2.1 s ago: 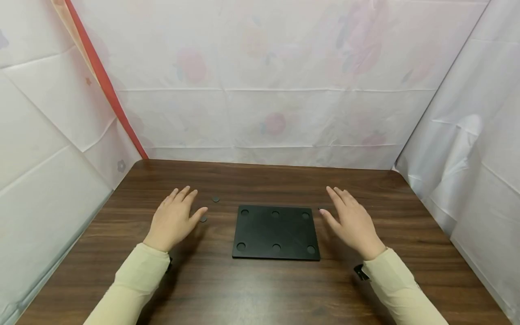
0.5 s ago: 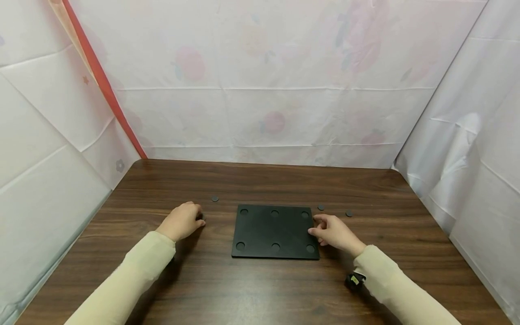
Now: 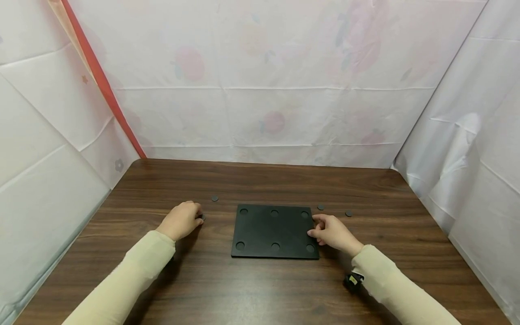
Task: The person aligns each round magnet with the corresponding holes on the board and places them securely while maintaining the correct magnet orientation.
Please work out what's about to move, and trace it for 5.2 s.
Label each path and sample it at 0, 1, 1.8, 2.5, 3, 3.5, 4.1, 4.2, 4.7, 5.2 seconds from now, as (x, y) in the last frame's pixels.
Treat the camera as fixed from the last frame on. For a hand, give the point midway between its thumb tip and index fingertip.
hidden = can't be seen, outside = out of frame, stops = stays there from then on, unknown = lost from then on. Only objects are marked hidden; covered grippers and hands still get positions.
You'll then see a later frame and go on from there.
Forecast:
small dark gray round magnet: (203, 218) (203, 218) (212, 208) (229, 204) (242, 206) (243, 210) stops
left hand: (194, 222) (195, 220) (204, 210) (222, 207) (234, 209) (236, 212) stops

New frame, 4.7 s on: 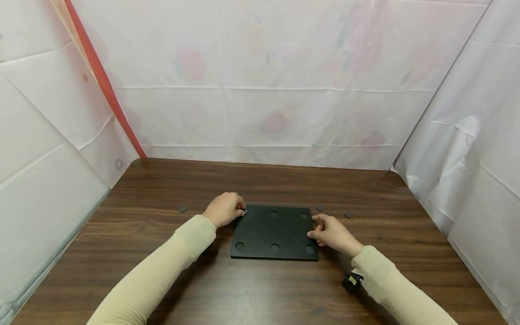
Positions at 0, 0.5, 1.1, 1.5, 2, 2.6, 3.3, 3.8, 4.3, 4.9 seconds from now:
left hand: (238, 213) (237, 213) (237, 213) (234, 208) (213, 197) (182, 197) (173, 207) (172, 211) stops

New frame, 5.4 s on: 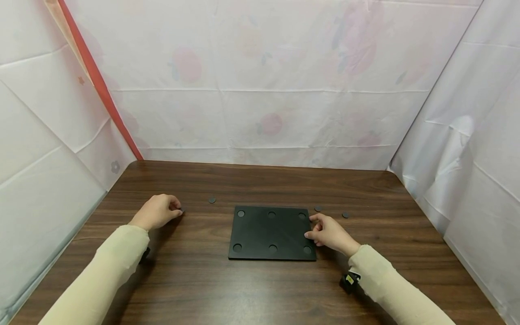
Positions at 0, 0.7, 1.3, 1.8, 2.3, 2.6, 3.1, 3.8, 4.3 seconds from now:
small dark gray round magnet: (182, 210) (195, 208) (213, 216) (227, 228) (236, 237) (238, 241) (238, 244) stops
left hand: (172, 211) (186, 209) (206, 219) (219, 231) (228, 241) (229, 245) (229, 247) stops

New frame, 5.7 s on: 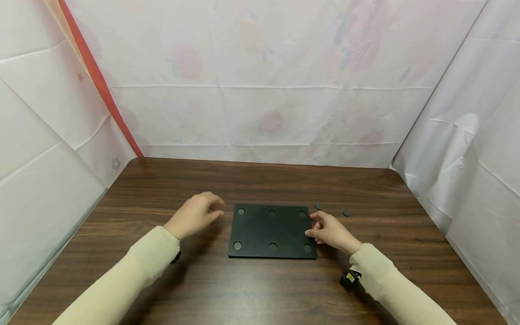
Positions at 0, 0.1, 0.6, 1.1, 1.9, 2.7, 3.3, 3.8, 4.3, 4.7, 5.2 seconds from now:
small dark gray round magnet: (212, 198) (212, 198) (212, 198) (212, 198) (212, 197) (213, 197) (213, 199) (217, 200) (225, 197) (237, 197) (255, 199)
left hand: (216, 211) (211, 201) (204, 190) (205, 190) (205, 196) (204, 199) (205, 201) (210, 201) (218, 198) (229, 199) (248, 202)

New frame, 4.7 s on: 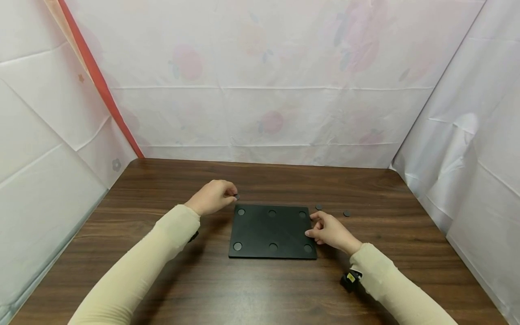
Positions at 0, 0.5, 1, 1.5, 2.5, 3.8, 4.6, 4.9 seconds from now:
small dark gray round magnet: (236, 197) (254, 200) (267, 203) (273, 207) (273, 212) stops
left hand: (229, 199) (248, 202) (261, 205) (267, 207) (267, 214) (268, 214) (266, 205) (255, 198)

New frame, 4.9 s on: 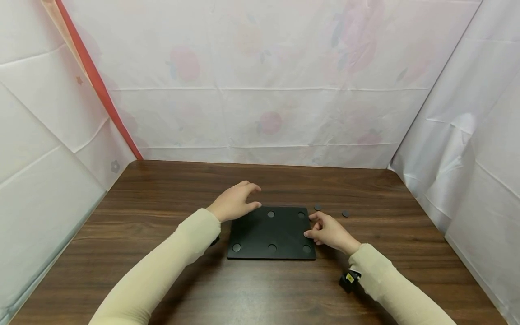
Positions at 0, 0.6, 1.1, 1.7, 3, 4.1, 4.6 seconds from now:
left hand: (254, 199) (225, 202) (218, 209) (226, 220) (228, 225) stops
right hand: (301, 226) (301, 226) (300, 227) (301, 226) (301, 226) (326, 203) (339, 211)

